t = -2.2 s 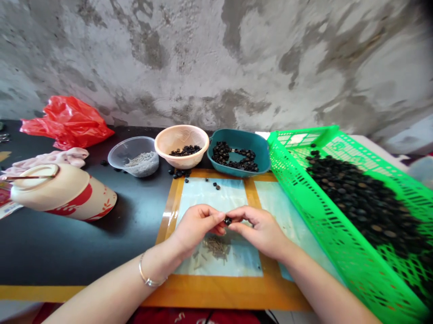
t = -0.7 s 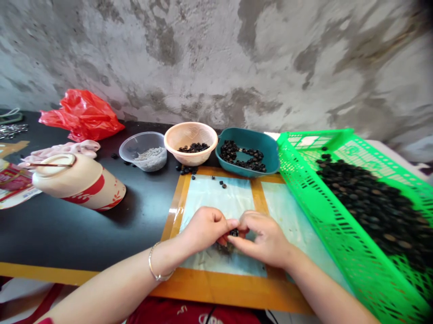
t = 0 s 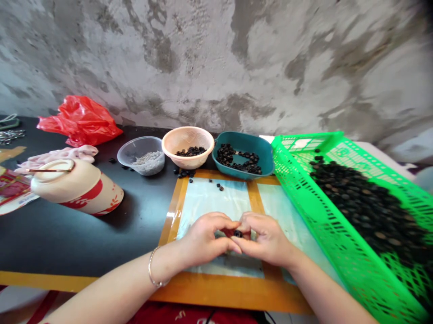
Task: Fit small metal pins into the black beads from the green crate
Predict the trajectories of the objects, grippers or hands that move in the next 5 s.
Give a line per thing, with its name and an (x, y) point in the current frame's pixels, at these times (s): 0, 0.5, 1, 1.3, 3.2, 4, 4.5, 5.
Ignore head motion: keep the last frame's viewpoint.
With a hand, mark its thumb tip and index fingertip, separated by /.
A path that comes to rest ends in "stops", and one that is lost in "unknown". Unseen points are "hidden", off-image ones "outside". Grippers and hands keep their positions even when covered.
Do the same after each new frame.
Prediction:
round black bead: (237, 234) (236, 231) (307, 190) hidden hidden hidden hidden hidden
handful of round black beads: hidden hidden hidden hidden hidden (239, 142) (243, 197) (254, 206)
left hand: (245, 252)/(245, 232) (245, 249)/(245, 228) (225, 210)/(226, 201) (210, 201)/(217, 192) (247, 167)/(244, 163) (246, 139)/(247, 136) (253, 192)/(252, 189) unknown
right hand: (233, 238)/(246, 242) (234, 237)/(238, 235) (311, 196)/(290, 184) (247, 220)/(244, 219) (232, 241)/(231, 243) (229, 245)/(230, 240) (288, 181)/(270, 182) (263, 186)/(249, 188)

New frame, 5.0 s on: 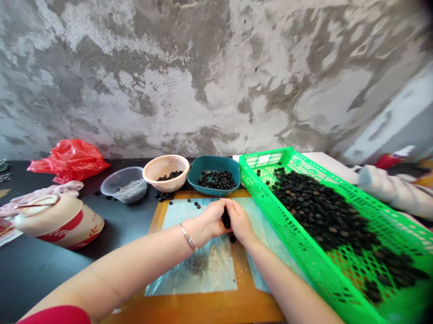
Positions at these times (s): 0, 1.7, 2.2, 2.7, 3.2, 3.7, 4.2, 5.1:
handful of small black pieces: hidden hidden hidden (166, 163) (157, 158) (179, 199) (195, 212) (187, 209)
right hand: (227, 199)/(220, 202) (231, 199)/(225, 201) (226, 205)/(223, 206) (225, 206)/(223, 208) (225, 206)/(223, 208) (223, 207)/(221, 209) (221, 208)/(219, 210) (199, 250)/(201, 254)

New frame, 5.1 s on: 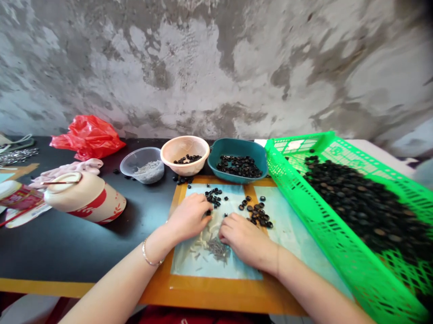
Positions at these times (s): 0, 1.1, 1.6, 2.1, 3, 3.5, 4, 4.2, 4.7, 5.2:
small black bead insert: (208, 212) (223, 219) (224, 218) (226, 215) (225, 216) (224, 211) (223, 211) (222, 210) (224, 214) (227, 217)
round black bead: hidden hidden hidden hidden hidden hidden (254, 199) (247, 199) (232, 215) (231, 218)
left hand: (211, 216)/(212, 212) (225, 223)/(223, 217) (227, 221)/(223, 216) (229, 214)/(226, 212) (227, 216)/(223, 217) (226, 210)/(222, 210) (223, 210)/(220, 208) (223, 209)/(220, 207) (224, 216)/(224, 212) (226, 219)/(227, 216)
right hand: (221, 237)/(223, 241) (227, 216)/(229, 219) (226, 214)/(230, 219) (230, 209)/(232, 213) (227, 214)/(229, 223) (239, 202)/(237, 204) (247, 196)/(250, 199) (247, 200)/(245, 196) (232, 219)/(231, 212) (230, 222)/(230, 215)

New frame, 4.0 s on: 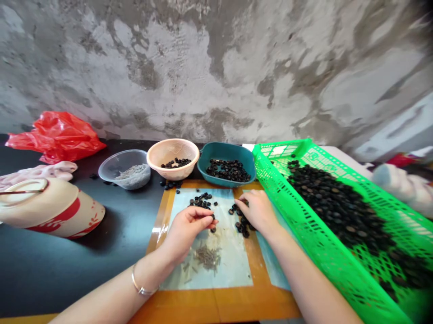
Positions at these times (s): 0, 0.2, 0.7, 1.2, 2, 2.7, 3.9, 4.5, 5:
small black bead insert: (213, 217) (213, 216) (215, 220) (218, 224) (218, 224) hidden hidden hidden hidden
round black bead: (244, 202) (237, 203) (223, 221) (222, 224) (222, 225) (216, 226) (215, 239) (214, 243) (223, 234)
left hand: (214, 216)/(210, 214) (213, 215)/(210, 213) (214, 223)/(215, 218) (217, 226)/(217, 222) (217, 226)/(217, 223) (218, 218)/(216, 226) (222, 228)/(210, 240) (222, 232)/(206, 244) (227, 255)/(224, 219)
right hand: (236, 200)/(240, 203) (237, 205)/(235, 200) (222, 225)/(222, 218) (221, 228)/(221, 221) (220, 230)/(219, 222) (219, 230)/(215, 223) (213, 244)/(216, 239) (211, 247)/(221, 249) (219, 238)/(228, 242)

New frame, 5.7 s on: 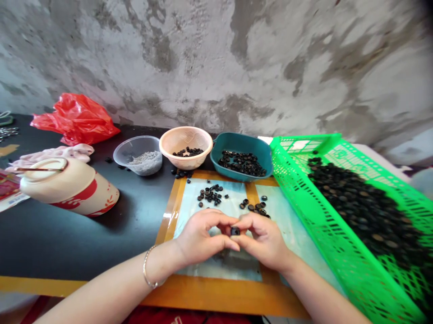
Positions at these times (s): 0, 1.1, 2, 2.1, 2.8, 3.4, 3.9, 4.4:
round black bead: hidden hidden hidden hidden hidden hidden (264, 202) (237, 214)
left hand: (245, 248)/(242, 229) (222, 218)/(229, 216) (228, 224)/(227, 215) (229, 226)/(227, 217) (231, 229)/(226, 220) (231, 224)/(225, 214) (232, 223)/(228, 215) (231, 217)/(225, 211)
right hand: (233, 237)/(234, 235) (232, 239)/(233, 244) (238, 219)/(231, 216) (237, 220)/(233, 218) (230, 218)/(233, 222) (256, 205)/(252, 198) (265, 205)/(264, 203) (237, 219)/(232, 207)

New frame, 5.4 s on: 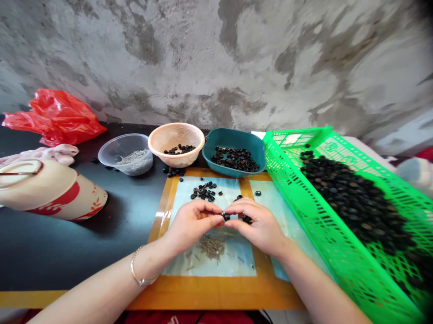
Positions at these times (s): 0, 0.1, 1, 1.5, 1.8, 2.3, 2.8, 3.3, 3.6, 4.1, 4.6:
round black bead: (227, 217) (227, 217) (225, 217) (222, 219) (222, 222) (221, 221) (225, 223) (227, 226) (227, 219) hidden hidden
left hand: (225, 219)/(220, 213) (224, 218)/(221, 213) (226, 216)/(222, 217) (225, 213)/(219, 221) (226, 212)/(219, 227) (225, 209)/(219, 225) (212, 205)/(222, 216) (233, 237)/(229, 225) (230, 232)/(229, 214) (200, 202)/(204, 199) (204, 206)/(208, 204)
right hand: (226, 221)/(224, 214) (226, 221)/(224, 213) (224, 220)/(224, 216) (225, 222)/(222, 215) (224, 226)/(220, 216) (219, 223)/(211, 214) (222, 228)/(219, 220) (224, 230)/(222, 229) (224, 225)/(217, 220) (289, 177)/(270, 173) (247, 205)/(249, 208)

